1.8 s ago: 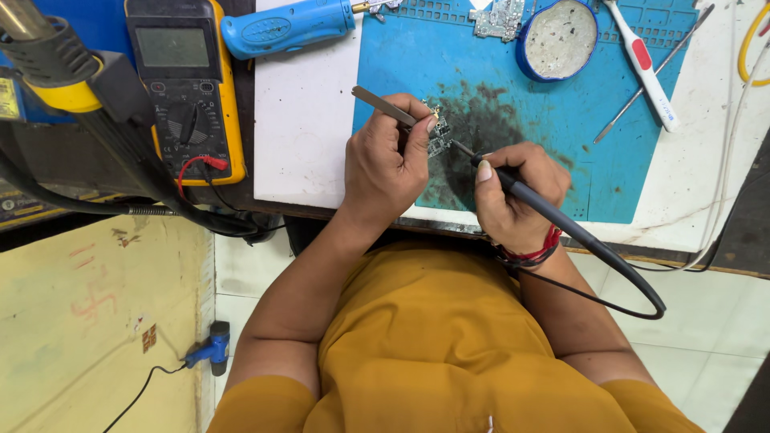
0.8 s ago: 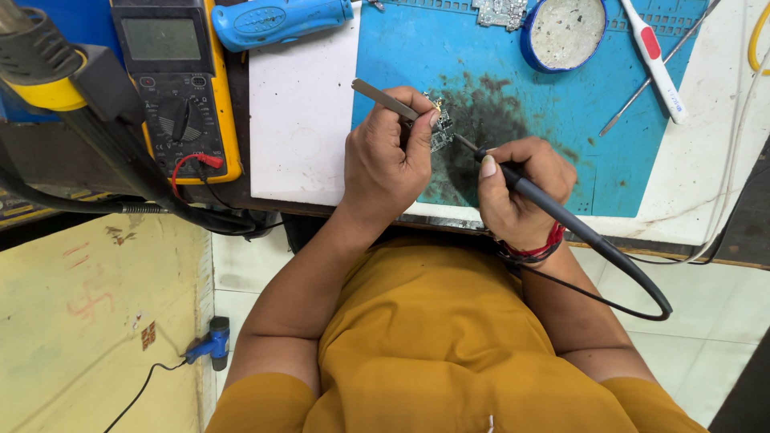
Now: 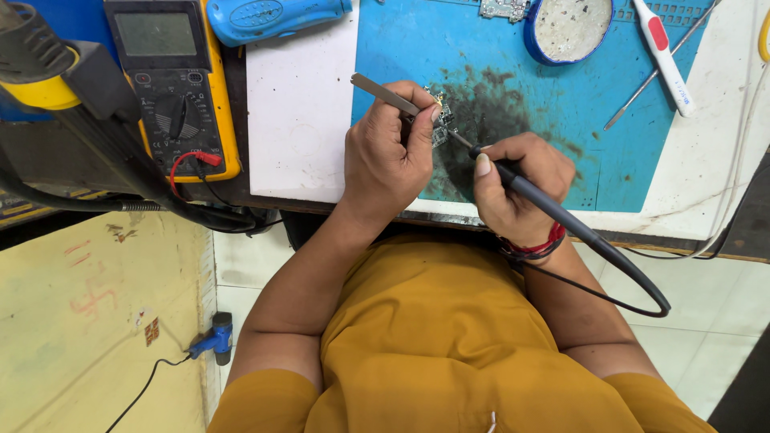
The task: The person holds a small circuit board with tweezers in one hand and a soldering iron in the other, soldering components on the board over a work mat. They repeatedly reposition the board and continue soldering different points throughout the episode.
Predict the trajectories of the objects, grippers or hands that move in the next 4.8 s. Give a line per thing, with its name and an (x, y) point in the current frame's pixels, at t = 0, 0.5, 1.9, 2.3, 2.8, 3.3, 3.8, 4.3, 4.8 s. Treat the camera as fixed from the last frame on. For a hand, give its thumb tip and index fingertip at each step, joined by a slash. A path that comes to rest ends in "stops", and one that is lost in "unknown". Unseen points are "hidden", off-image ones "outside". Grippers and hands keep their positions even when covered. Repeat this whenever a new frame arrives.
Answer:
metal tweezers: (396, 101) (395, 103) (396, 102) (395, 101) (383, 105) (385, 98) (320, 115) (360, 109) (390, 119)
black soldering iron: (534, 194) (534, 195) (531, 195) (534, 188) (579, 183) (570, 225) (455, 158) (518, 162) (522, 207)
small circuit board: (438, 118) (438, 118) (438, 118) (439, 118) (436, 116) (437, 115) (421, 111) (444, 113) (447, 115)
left hand: (435, 106)/(425, 103) (435, 108)/(424, 106) (434, 107)/(424, 104) (433, 106)/(422, 103) (427, 107)/(416, 100) (429, 103)/(418, 94) (360, 109)/(344, 96) (410, 115)/(398, 105) (430, 121)/(421, 114)
right hand: (486, 155)/(492, 155) (487, 154)/(493, 157) (484, 154)/(489, 154) (494, 147)/(504, 143) (562, 138)/(562, 144) (552, 181)/(559, 166) (442, 157)/(433, 95) (493, 144)/(535, 100) (478, 168)/(487, 165)

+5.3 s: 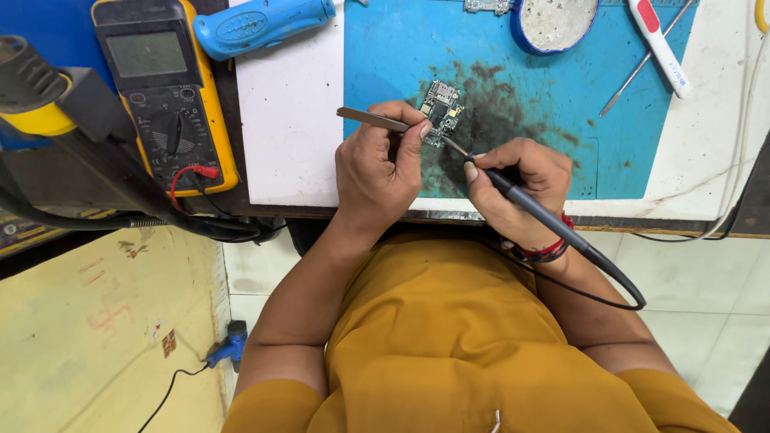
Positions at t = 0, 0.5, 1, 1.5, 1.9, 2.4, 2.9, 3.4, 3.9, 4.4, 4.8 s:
black soldering iron: (525, 201) (524, 201) (517, 195) (513, 217) stops
right hand: (473, 164)/(484, 164) (473, 164)/(485, 162) (474, 159)/(491, 149) (463, 169)/(478, 168) stops

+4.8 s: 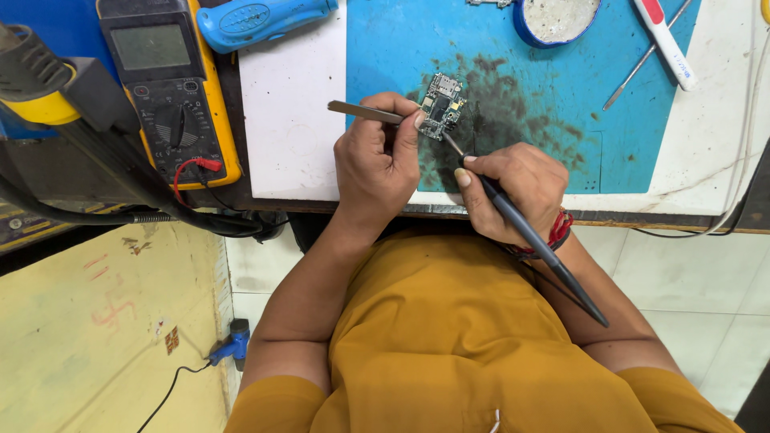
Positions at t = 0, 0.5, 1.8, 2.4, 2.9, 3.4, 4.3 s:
black soldering iron: (513, 214) (510, 214) (526, 208) (523, 207) (521, 206) (499, 187) (528, 207)
right hand: (462, 167)/(475, 163) (460, 169)/(472, 164) (472, 165)/(484, 162) (469, 166)/(481, 163) (469, 165)/(481, 162) (467, 147)/(469, 119) (483, 160)/(490, 149)

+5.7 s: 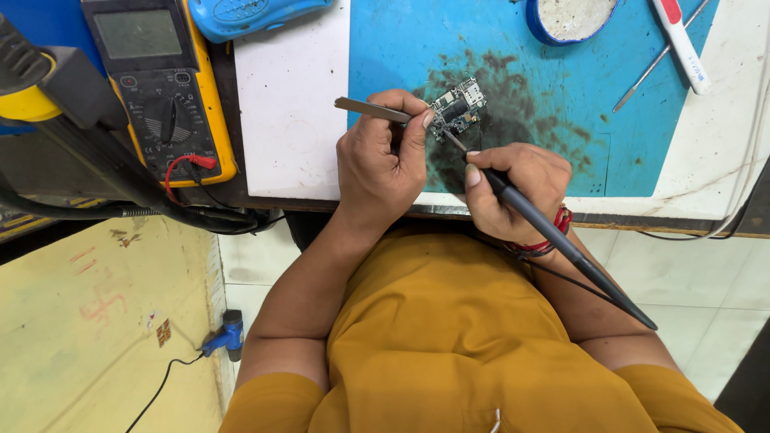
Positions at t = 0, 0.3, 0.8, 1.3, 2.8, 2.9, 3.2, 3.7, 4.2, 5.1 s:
right hand: (474, 165)/(480, 160) (475, 166)/(479, 159) (472, 167)/(480, 162) (472, 167)/(479, 161) (472, 166)/(478, 162) (471, 167)/(477, 161) (472, 166)/(477, 160) (484, 156)/(495, 144) (475, 165)/(483, 166) (476, 164)/(485, 167)

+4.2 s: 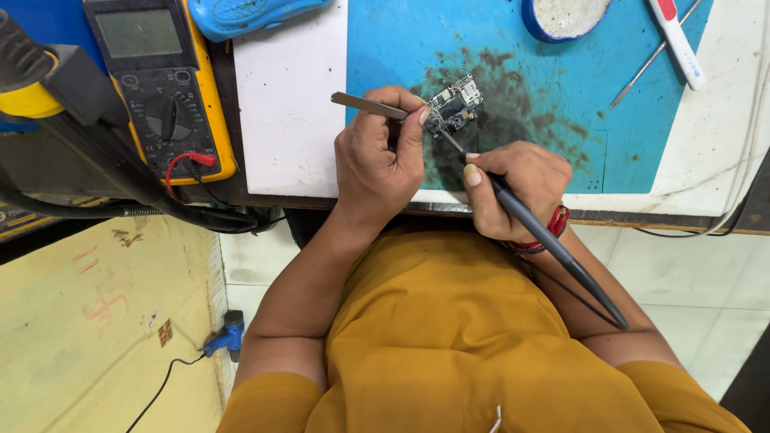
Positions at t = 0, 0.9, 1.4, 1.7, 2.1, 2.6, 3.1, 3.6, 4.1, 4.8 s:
black soldering iron: (521, 213) (519, 211) (498, 199) (481, 188) (541, 194) (534, 196) (533, 196) (531, 195) (535, 196) (482, 186)
small circuit board: (452, 106) (453, 107) (451, 105) (435, 103) (436, 104) (438, 104) (438, 105) (438, 105) (438, 104) (431, 106)
right hand: (473, 163)/(481, 163) (474, 161)/(483, 164) (469, 145)/(470, 127) (449, 148)/(458, 115) (488, 144)/(495, 134) (477, 148)/(481, 148) (477, 148)/(482, 148) (477, 148)/(481, 148) (478, 148)/(482, 150) (456, 139)/(456, 122)

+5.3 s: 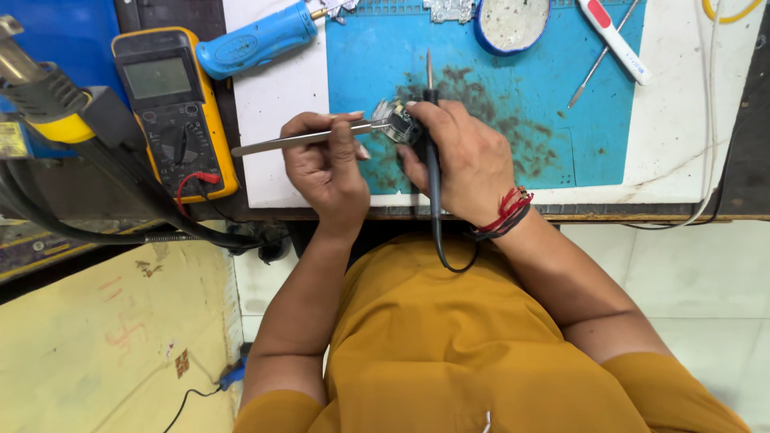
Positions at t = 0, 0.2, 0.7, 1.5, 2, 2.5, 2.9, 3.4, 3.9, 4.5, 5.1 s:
metal tweezers: (310, 138) (306, 127) (430, 16) (428, 9) (374, 25) (357, 105) (371, 112) (384, 116) stops
black soldering iron: (433, 168) (446, 162) (517, 162) (525, 165) (536, 161) (530, 174) (529, 168) (521, 164) stops
small circuit board: (399, 123) (410, 123) (424, 123) (424, 123) (424, 123) (420, 120) (421, 120) (426, 121) stops
left hand: (342, 126)/(330, 120) (336, 113)/(324, 106) (471, 20)/(473, 8) (467, 15)/(470, 9) (425, 37)/(421, 29) (400, 100)/(394, 98) (411, 101)/(408, 97) (419, 107)/(419, 100) (414, 108)/(412, 104) stops
right hand: (406, 148)/(415, 103) (437, 140)/(426, 102) (488, 135)/(514, 109) (502, 133)/(520, 107) (499, 126)/(511, 104) (482, 136)/(486, 136) (471, 129)/(481, 132) stops

